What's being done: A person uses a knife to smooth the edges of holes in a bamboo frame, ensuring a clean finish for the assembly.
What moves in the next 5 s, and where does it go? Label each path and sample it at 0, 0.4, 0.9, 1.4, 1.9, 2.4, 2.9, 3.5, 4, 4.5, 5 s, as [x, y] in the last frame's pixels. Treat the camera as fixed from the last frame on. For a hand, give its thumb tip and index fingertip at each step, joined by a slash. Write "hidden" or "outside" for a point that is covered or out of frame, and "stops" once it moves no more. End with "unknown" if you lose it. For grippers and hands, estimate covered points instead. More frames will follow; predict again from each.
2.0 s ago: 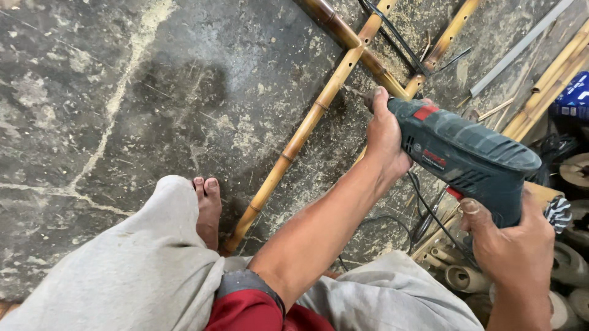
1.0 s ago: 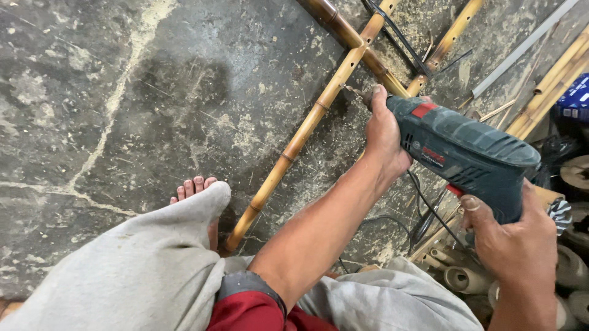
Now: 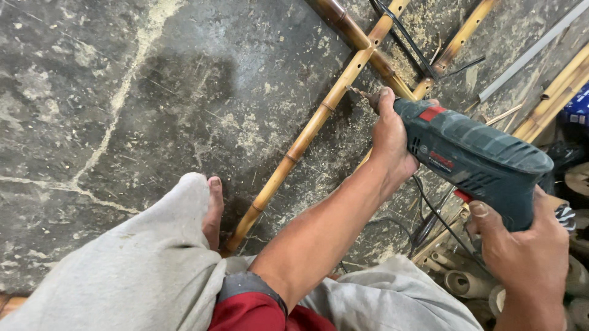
teal Bosch corded drill: [465, 150] [436, 135] [479, 141] [465, 137] [463, 137] [468, 138] [466, 136] [470, 105] [464, 106] [463, 105] [463, 110]
left hand: [385, 94]/[435, 108] [384, 91]/[407, 109] [386, 89]/[432, 99] [376, 91]/[407, 103] [375, 90]/[422, 97] [379, 89]/[424, 97] [376, 90]/[422, 96] [410, 67]/[431, 73] [407, 68]/[425, 72] [407, 66]/[426, 70] [408, 72]/[427, 83]
right hand: [478, 209]/[505, 198] [462, 193]/[491, 172] [498, 202]/[518, 198] [487, 198]/[521, 173] [488, 195]/[515, 175] [489, 196]/[508, 187] [488, 195]/[511, 175] [501, 159]/[530, 133] [490, 160]/[529, 131] [490, 158]/[526, 139] [488, 167]/[524, 139]

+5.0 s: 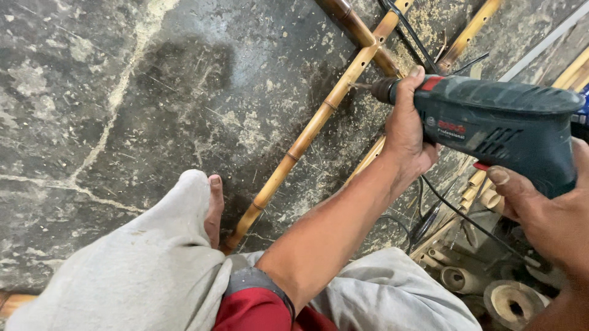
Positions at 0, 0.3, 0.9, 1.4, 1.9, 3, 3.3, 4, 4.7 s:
teal Bosch corded drill: [474, 115] [459, 116] [492, 165] [456, 188] [452, 183] [445, 158] [446, 153] stops
left hand: [419, 74]/[438, 86] [414, 77]/[436, 89] [384, 98]/[455, 112] [382, 118]/[428, 136] [375, 115]/[423, 131] [386, 108]/[418, 122] [388, 108]/[412, 115] stops
right hand: [498, 174]/[535, 147] [483, 173]/[518, 149] [514, 228]/[558, 204] [471, 247]/[500, 231] [468, 241]/[498, 230] [468, 214]/[514, 170] [470, 211]/[507, 165] [474, 213]/[513, 175] [473, 213]/[510, 173]

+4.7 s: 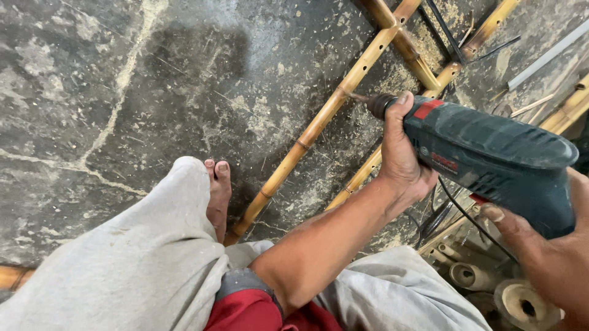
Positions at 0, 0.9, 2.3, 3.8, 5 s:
teal Bosch corded drill: [469, 147] [452, 145] [457, 182] [445, 150] [444, 161]
left hand: [407, 100]/[431, 109] [398, 103]/[421, 109] [371, 120]/[420, 134] [372, 115]/[408, 115] [377, 121]/[413, 124]
right hand: [491, 212]/[536, 170] [478, 202]/[521, 170] [480, 239]/[530, 202] [477, 213]/[524, 158] [470, 222]/[503, 190]

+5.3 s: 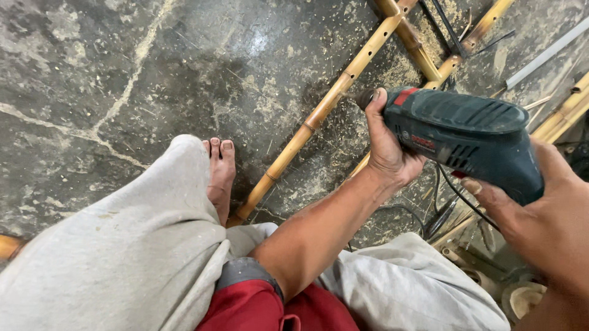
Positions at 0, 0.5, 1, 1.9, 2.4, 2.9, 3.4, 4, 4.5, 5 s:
teal Bosch corded drill: [444, 131] [426, 128] [448, 181] [437, 175] [435, 172] [436, 176] [433, 170] [430, 153] stops
left hand: [380, 96]/[417, 97] [372, 96]/[406, 98] [361, 118]/[429, 134] [356, 119]/[404, 130] [356, 119]/[400, 128] [358, 120]/[404, 131] [371, 114]/[409, 132] [373, 108]/[400, 120] stops
right hand: [472, 184]/[507, 157] [458, 182]/[499, 133] [482, 248]/[525, 206] [460, 233]/[491, 212] [459, 233]/[491, 211] [459, 234]/[494, 213] [463, 233]/[500, 206] [460, 214]/[508, 173] stops

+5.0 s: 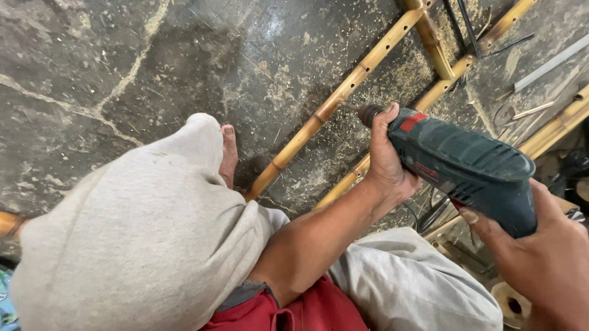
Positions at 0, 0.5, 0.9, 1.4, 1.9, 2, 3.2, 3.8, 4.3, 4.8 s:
teal Bosch corded drill: [448, 157] [437, 167] [432, 163] [446, 205] [430, 205] [428, 204] [405, 195] [419, 197] [430, 197] [428, 195]
left hand: [395, 111]/[423, 124] [386, 118]/[423, 129] [384, 115]/[415, 128] [375, 131]/[427, 153] [362, 139]/[404, 157] [362, 140]/[405, 159] [359, 144]/[396, 164] [374, 144]/[390, 157] [384, 148]/[396, 161] [384, 146]/[397, 158]
right hand: [468, 217]/[519, 181] [455, 225]/[495, 188] [451, 224]/[496, 183] [469, 260]/[510, 218] [465, 266]/[496, 220] [464, 268]/[491, 220] [442, 264]/[468, 208] [451, 263]/[481, 236] [442, 255]/[481, 229] [446, 255]/[480, 232]

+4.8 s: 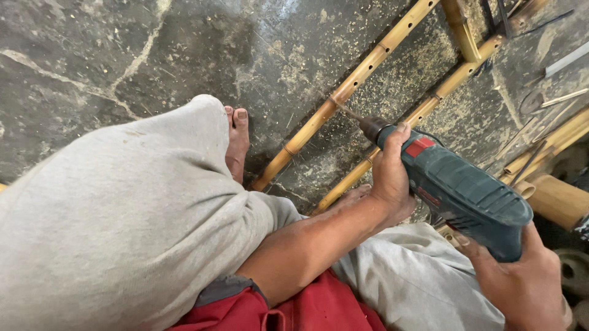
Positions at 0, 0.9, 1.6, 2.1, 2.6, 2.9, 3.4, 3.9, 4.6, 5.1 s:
teal Bosch corded drill: [449, 184] [443, 174] [474, 180] [484, 184] [474, 225] [476, 226] [456, 212] [421, 174] [382, 138] [356, 131]
left hand: [404, 132]/[417, 144] [392, 123]/[405, 132] [415, 124]/[450, 142] [495, 108]/[526, 133] [500, 194]/[483, 187] [498, 205]/[495, 181] [327, 117]/[314, 110] [337, 118]/[321, 122] stops
right hand: [465, 247]/[503, 224] [466, 240]/[510, 200] [512, 245]/[550, 203] [513, 280]/[493, 197] [478, 245]/[476, 182] [457, 238]/[472, 192] [449, 228]/[470, 188] [414, 188]/[418, 163] [374, 142]/[398, 133] [354, 136]/[377, 122]

